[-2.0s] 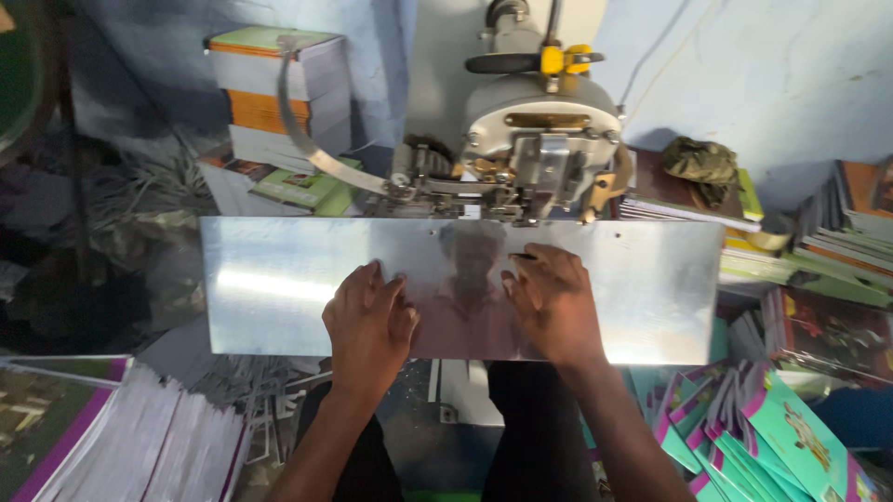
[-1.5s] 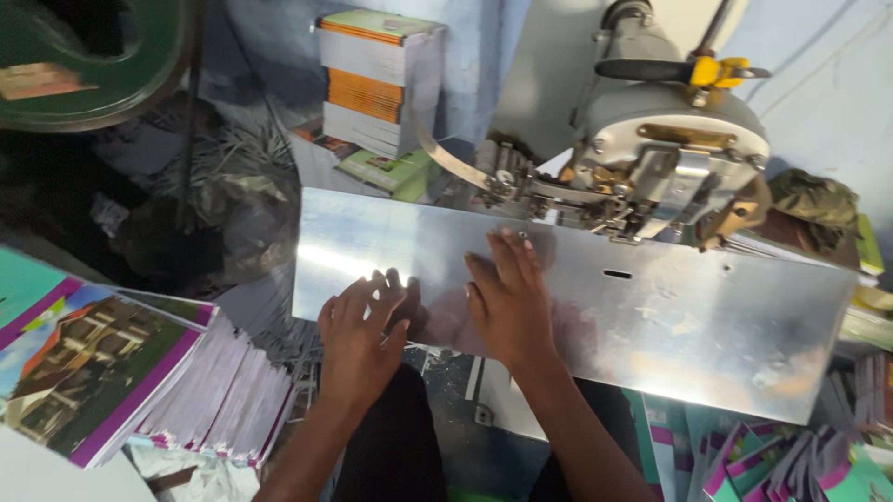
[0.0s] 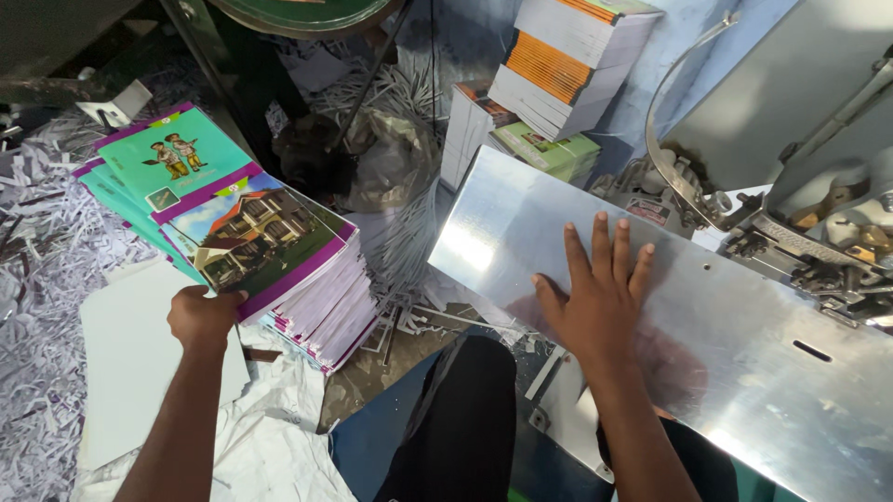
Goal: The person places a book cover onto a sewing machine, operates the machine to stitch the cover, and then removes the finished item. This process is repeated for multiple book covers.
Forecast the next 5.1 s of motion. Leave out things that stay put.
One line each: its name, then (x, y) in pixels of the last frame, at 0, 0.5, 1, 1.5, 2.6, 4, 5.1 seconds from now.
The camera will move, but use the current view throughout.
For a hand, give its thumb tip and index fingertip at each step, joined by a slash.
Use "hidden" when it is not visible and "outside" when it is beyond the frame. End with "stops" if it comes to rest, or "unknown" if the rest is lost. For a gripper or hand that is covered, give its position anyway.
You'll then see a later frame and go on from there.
green and blue booklet with purple bands: (214, 204) (218, 205) (235, 230) (247, 253) (267, 251) (290, 249) (445, 263)
left hand: (242, 294)/(203, 292) (241, 290)/(239, 290) (288, 324)/(277, 312) (340, 330)/(330, 316) (371, 236)/(380, 221) (389, 205)/(388, 193) (364, 209)/(348, 195)
right hand: (538, 277)/(571, 228) (534, 279)/(557, 240) (365, 311)/(372, 311) (366, 309)/(365, 302) (410, 302)/(406, 293) (423, 293)/(417, 287) (617, 345)/(598, 354)

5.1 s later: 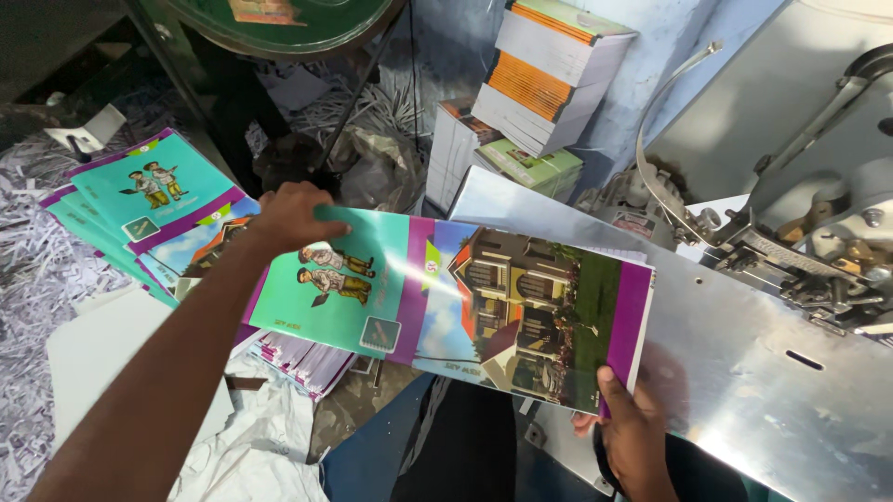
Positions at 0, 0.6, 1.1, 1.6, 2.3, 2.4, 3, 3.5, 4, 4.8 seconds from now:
green and blue booklet with purple bands: (426, 293) (426, 303) (430, 294) (421, 284) (410, 254) (410, 253) (381, 281) (366, 237) (401, 222) (474, 256)
left hand: (343, 234)/(326, 219) (308, 189)/(294, 219) (277, 249)/(263, 255) (191, 291)/(202, 248) (182, 175)/(185, 164) (184, 172)/(186, 160) (145, 155)/(145, 145) (109, 113)/(107, 101) (188, 66)/(185, 54) (334, 113)/(340, 106)
right hand: (606, 372)/(587, 381) (614, 377)/(595, 379) (612, 373)/(594, 379) (625, 360)/(629, 341) (662, 359)/(651, 352) (664, 359)/(659, 346) (626, 394)/(607, 366) (621, 334)/(610, 312) (641, 300)/(629, 272) (677, 310)/(692, 347)

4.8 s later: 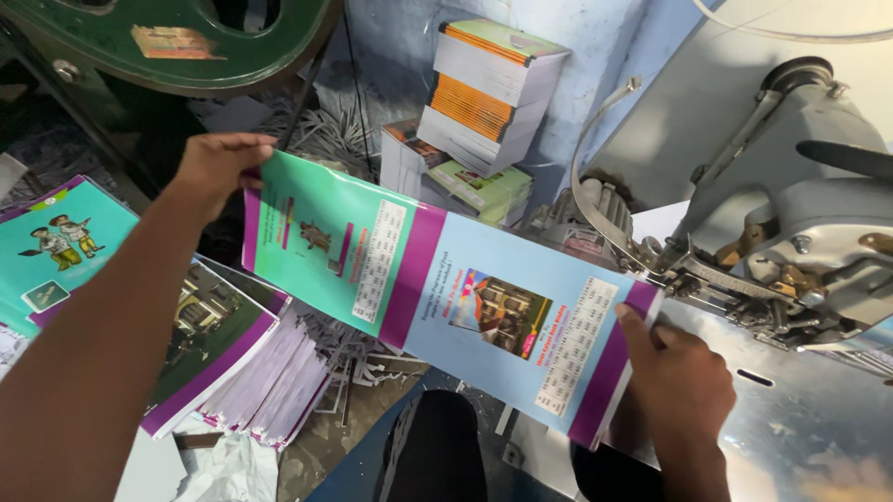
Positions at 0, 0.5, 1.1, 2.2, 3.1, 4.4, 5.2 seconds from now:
green and blue booklet with purple bands: (421, 282) (477, 295) (510, 304) (530, 311) (542, 315) (601, 343) (634, 359)
left hand: (266, 152)/(272, 144) (333, 166)/(338, 163) (360, 173)/(365, 169) (379, 180)/(383, 176) (391, 183)/(387, 177) (441, 210)/(439, 191) (468, 221)/(463, 204)
right hand: (620, 313)/(640, 347) (687, 345)/(717, 375) (734, 358)/(788, 365) (757, 361)/(795, 322) (746, 354)/(790, 317) (817, 385)/(859, 348) (741, 348)/(774, 317)

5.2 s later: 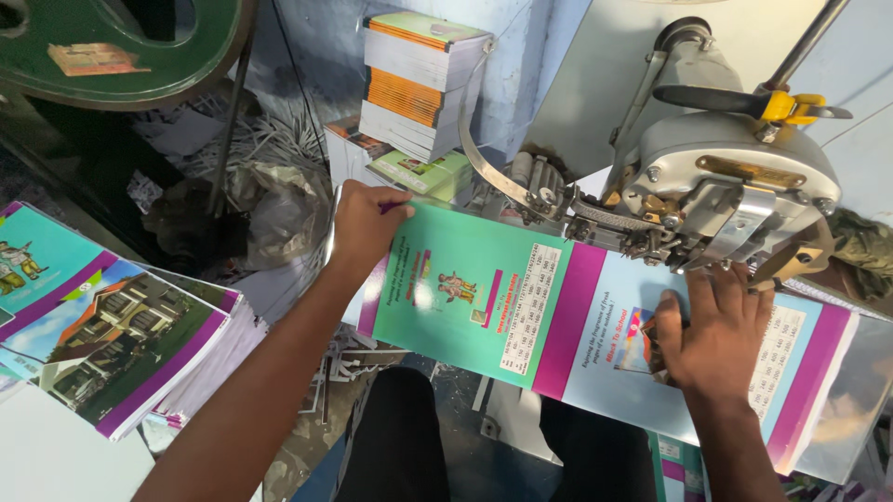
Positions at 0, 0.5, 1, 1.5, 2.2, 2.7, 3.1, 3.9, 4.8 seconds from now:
green and blue booklet with purple bands: (575, 323) (602, 331) (605, 329) (623, 333) (681, 345) (684, 348) (691, 353) (741, 367) (758, 377)
left hand: (409, 212)/(403, 195) (433, 219)/(429, 203) (434, 218)/(431, 202) (437, 247)/(431, 219) (490, 263)/(489, 237) (495, 266)/(493, 238) (499, 268)/(498, 242) (541, 280)/(557, 256) (556, 286)/(574, 263)
right hand: (668, 301)/(695, 268) (695, 308)/(722, 270) (700, 306)/(726, 273) (701, 300)/(738, 262) (692, 304)/(715, 262) (698, 306)/(722, 268) (688, 303)/(726, 268) (673, 310)/(706, 272) (687, 312)/(728, 274)

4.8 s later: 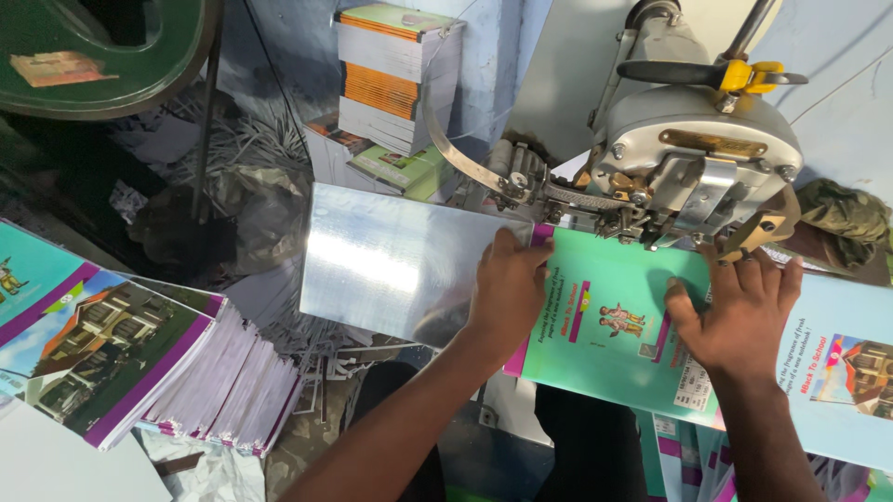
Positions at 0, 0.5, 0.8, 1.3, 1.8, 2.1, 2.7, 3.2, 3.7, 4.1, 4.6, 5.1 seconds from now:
green and blue booklet with purple bands: (739, 349) (811, 345) (829, 347) (853, 353) (875, 361) (887, 382) outside outside outside outside outside outside
left hand: (540, 270)/(556, 246) (579, 282)/(589, 248) (590, 292)/(600, 251) (604, 301)/(617, 259) (608, 305)/(617, 260) (619, 311)/(626, 262) (655, 309)/(679, 271) (756, 376)/(788, 346) (773, 437)/(806, 421) (773, 432)/(799, 414) (772, 434)/(794, 420) (767, 430)/(792, 413)
right hand: (669, 289)/(709, 249) (663, 292)/(681, 242) (676, 295)/(694, 243) (694, 304)/(710, 257) (703, 309)/(726, 264) (771, 331)/(781, 260) (883, 368)/(875, 304) outside outside outside outside outside

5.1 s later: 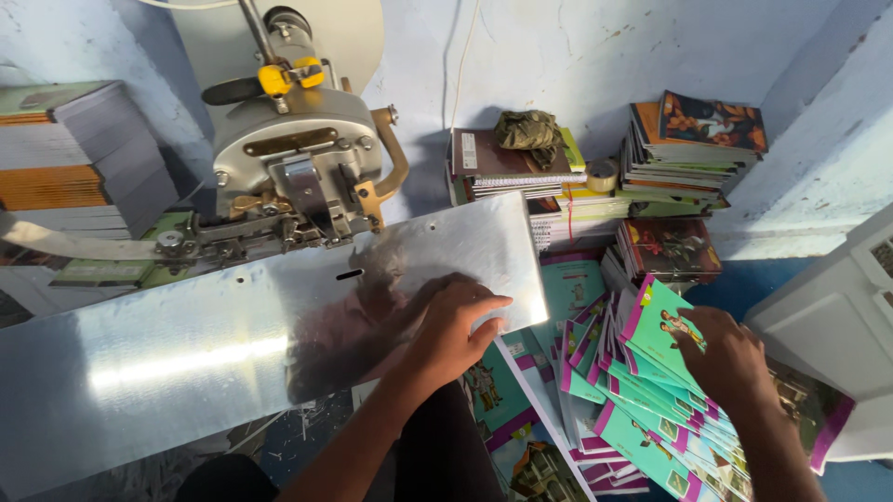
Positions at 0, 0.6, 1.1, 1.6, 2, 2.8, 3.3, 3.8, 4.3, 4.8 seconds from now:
left hand: (500, 323)/(507, 302) (390, 322)/(390, 297) (245, 336)/(232, 313) (140, 379)/(152, 352) (81, 407)/(85, 380) outside outside outside outside outside
right hand: (678, 335)/(684, 312) (485, 290)/(489, 243) (366, 304)/(351, 268) (248, 328)/(223, 303) (163, 336)/(124, 306) (109, 333)/(88, 290) (110, 333)/(94, 290) (105, 337)/(87, 293) (109, 337)/(90, 293) outside

